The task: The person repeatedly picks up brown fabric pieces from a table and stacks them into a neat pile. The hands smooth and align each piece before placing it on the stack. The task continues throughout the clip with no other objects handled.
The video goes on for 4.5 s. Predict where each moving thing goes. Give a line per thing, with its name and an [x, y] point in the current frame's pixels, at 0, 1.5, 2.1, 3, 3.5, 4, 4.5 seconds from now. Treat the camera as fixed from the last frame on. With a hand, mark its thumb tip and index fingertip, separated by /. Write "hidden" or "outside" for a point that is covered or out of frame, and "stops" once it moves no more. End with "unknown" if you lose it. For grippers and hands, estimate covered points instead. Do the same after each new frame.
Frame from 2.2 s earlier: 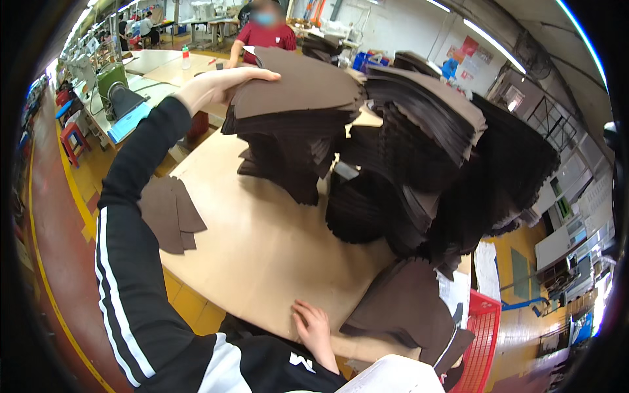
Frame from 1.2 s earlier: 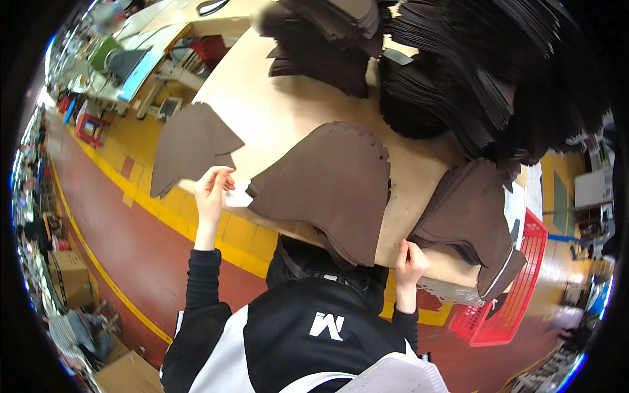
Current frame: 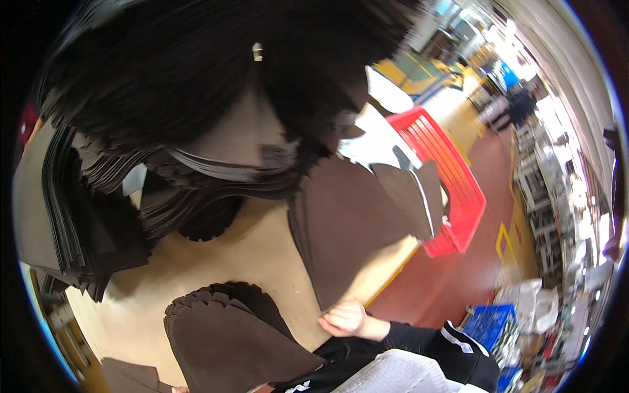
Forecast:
thick stack of brown fabric pieces: [231, 344] [231, 344] [231, 344] [232, 335] [252, 339] [260, 349] [280, 360]
white tag: hidden outside outside [150, 337] stops
brown fabric piece: hidden hidden hidden hidden [247, 343] [247, 352] [236, 349]
left hand: outside/[195, 390] [178, 390]/[183, 380] outside [185, 351]/[170, 333] [254, 378]/[204, 353] [254, 388]/[229, 385] [235, 388]/[224, 375]
right hand: [319, 317]/[328, 321] [322, 284]/[327, 286] [314, 305]/[316, 307] [312, 324]/[294, 306] [303, 337]/[289, 297] [232, 332]/[206, 330] [279, 386]/outside

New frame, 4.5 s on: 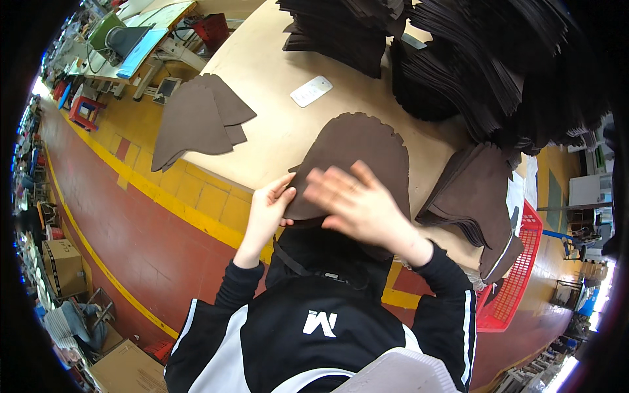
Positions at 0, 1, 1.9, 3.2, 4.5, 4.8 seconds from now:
brown fabric piece: [352, 165] [347, 173] [329, 95] hidden hidden hidden
brown fabric piece: hidden hidden hidden hidden [365, 197] [354, 184]
left hand: [294, 188]/[297, 175] [295, 183]/[295, 162] [276, 100]/[274, 90] [311, 168]/[306, 140] [317, 187]/[310, 184] [302, 165]/[302, 168]
right hand: [327, 223]/[308, 192] [369, 135]/[371, 114] [378, 225]/[373, 198] [359, 190]/[343, 166] [337, 283]/[322, 250] [341, 260]/[326, 231]

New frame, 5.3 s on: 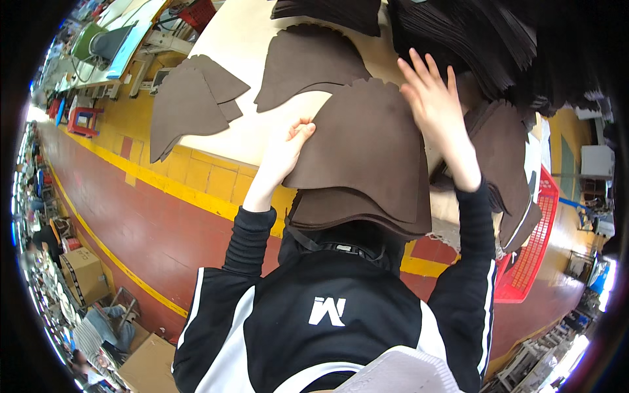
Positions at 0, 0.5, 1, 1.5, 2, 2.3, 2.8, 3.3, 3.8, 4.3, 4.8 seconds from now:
thick stack of brown fabric pieces: [349, 208] [349, 208] [366, 169] [368, 168] [366, 170] [365, 166] [363, 174] stops
brown fabric piece: [364, 142] [365, 128] [309, 65] stops
brown fabric piece: hidden hidden [367, 162] [370, 147] [371, 142] [370, 136] [363, 133] [369, 133] [360, 80] [329, 64] [329, 64]
brown fabric piece: hidden hidden hidden hidden hidden hidden hidden hidden [354, 163] [363, 150] [365, 147]
left hand: [313, 125]/[318, 125] [312, 100]/[314, 96] [313, 200]/[308, 144] [320, 184]/[309, 132] [324, 190]/[304, 149] [317, 168]/[301, 141] [300, 147]/[294, 127] [310, 144]/[308, 131] [289, 86]/[287, 76] [324, 168]/[310, 139] [317, 169]/[317, 142]
right hand: [396, 93]/[393, 65] [408, 105]/[402, 77] [386, 236]/[427, 185] [394, 214]/[436, 174] [411, 202]/[434, 178] [417, 197]/[426, 190] [389, 206]/[386, 179] [409, 88]/[403, 64] [423, 136]/[424, 103] [375, 129]/[361, 107] [397, 140]/[396, 105]

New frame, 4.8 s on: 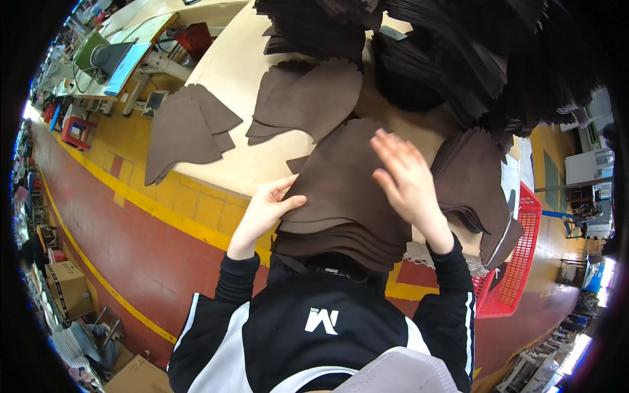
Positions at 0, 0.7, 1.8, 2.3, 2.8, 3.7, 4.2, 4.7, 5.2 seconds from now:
brown fabric piece: [316, 100] [316, 100] [314, 101] [304, 92] [304, 92] [304, 92] [304, 92] [304, 92] hidden
brown fabric piece: [349, 179] [339, 192] [189, 125] stops
brown fabric piece: hidden hidden [347, 191] [347, 191] [353, 188] [350, 178] [349, 181] [346, 189] [302, 100]
left hand: [304, 198]/[305, 174] [298, 199]/[298, 180] [257, 141]/[253, 125] [290, 182]/[285, 166] [303, 211]/[293, 196] [289, 194]/[290, 188] [292, 199]/[292, 192] [289, 196]/[289, 186] [249, 112]/[233, 99]
right hand: [379, 172]/[378, 140] [354, 204]/[354, 157] [349, 103]/[355, 95] [354, 102]/[361, 72] [333, 288]/[312, 253] [322, 221]/[306, 194] [332, 212]/[318, 179] [371, 177]/[368, 145] [359, 249]/[350, 218]

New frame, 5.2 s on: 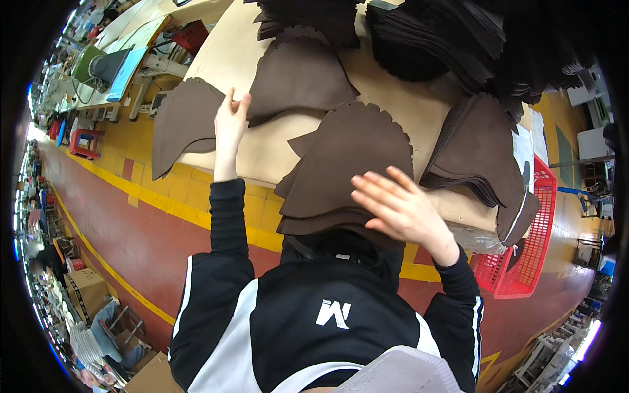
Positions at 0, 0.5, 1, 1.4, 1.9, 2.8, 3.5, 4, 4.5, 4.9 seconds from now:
brown fabric piece: [349, 162] [357, 164] [354, 151] [311, 89] [301, 85] hidden hidden hidden hidden hidden
brown fabric piece: hidden hidden hidden [341, 175] [359, 166] [312, 81] [312, 81] hidden hidden hidden
thin stack of brown fabric pieces: [300, 79] [300, 79] [300, 79] [300, 79] [300, 79] hidden [311, 85] [303, 73] [313, 72] [314, 88]
left hand: [248, 97]/[232, 87] [319, 188]/[306, 161] [308, 165]/[302, 152] [255, 99]/[252, 89] [322, 184]/[307, 156] [266, 102]/[259, 82] [295, 94]/[272, 76] [267, 100]/[247, 74] [278, 81]/[269, 64] [273, 103]/[264, 90]
right hand: [368, 225]/[355, 192] [361, 115]/[350, 98] [365, 196]/[354, 162] [367, 229]/[356, 190] [357, 124]/[352, 98] [430, 149]/[428, 119] [380, 146]/[372, 117] [347, 82]/[363, 28] [347, 71]/[348, 56] [356, 84]/[352, 55]

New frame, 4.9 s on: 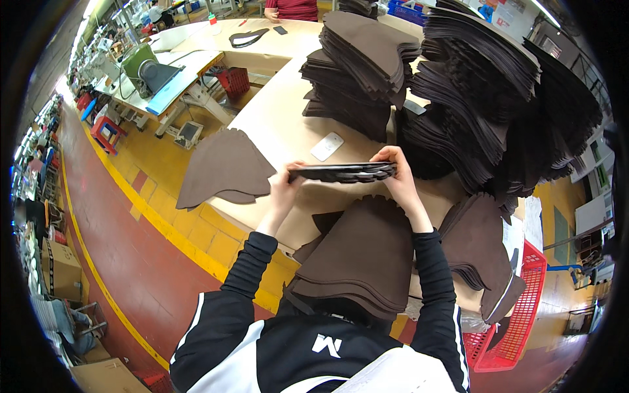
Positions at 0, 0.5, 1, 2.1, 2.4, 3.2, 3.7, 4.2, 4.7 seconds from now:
thick stack of brown fabric pieces: [359, 255] [359, 255] [359, 255] [361, 284] [372, 275] [382, 267] [364, 278] stops
thin stack of brown fabric pieces: [342, 172] [338, 163] [325, 166] [327, 174] stops
brown fabric piece: hidden hidden [361, 248] [356, 272] [368, 258] [374, 246] [374, 245] [372, 230] [331, 172]
brown fabric piece: hidden hidden hidden hidden hidden hidden hidden [340, 271] [368, 251]
left hand: [303, 176]/[298, 163] [305, 169]/[299, 153] [298, 165]/[289, 147] [328, 271]/[312, 239] [343, 235]/[330, 214] [340, 248]/[333, 223] [333, 258]/[325, 237] [321, 219]/[323, 211] [317, 242]/[316, 224]
right hand: [377, 175]/[379, 149] [373, 168]/[383, 139] [411, 179]/[411, 158] [360, 325]/[360, 309] [359, 315]/[364, 292] [411, 300]/[424, 283] [385, 238]/[379, 217] [391, 267]/[392, 241] [367, 274]/[356, 254]

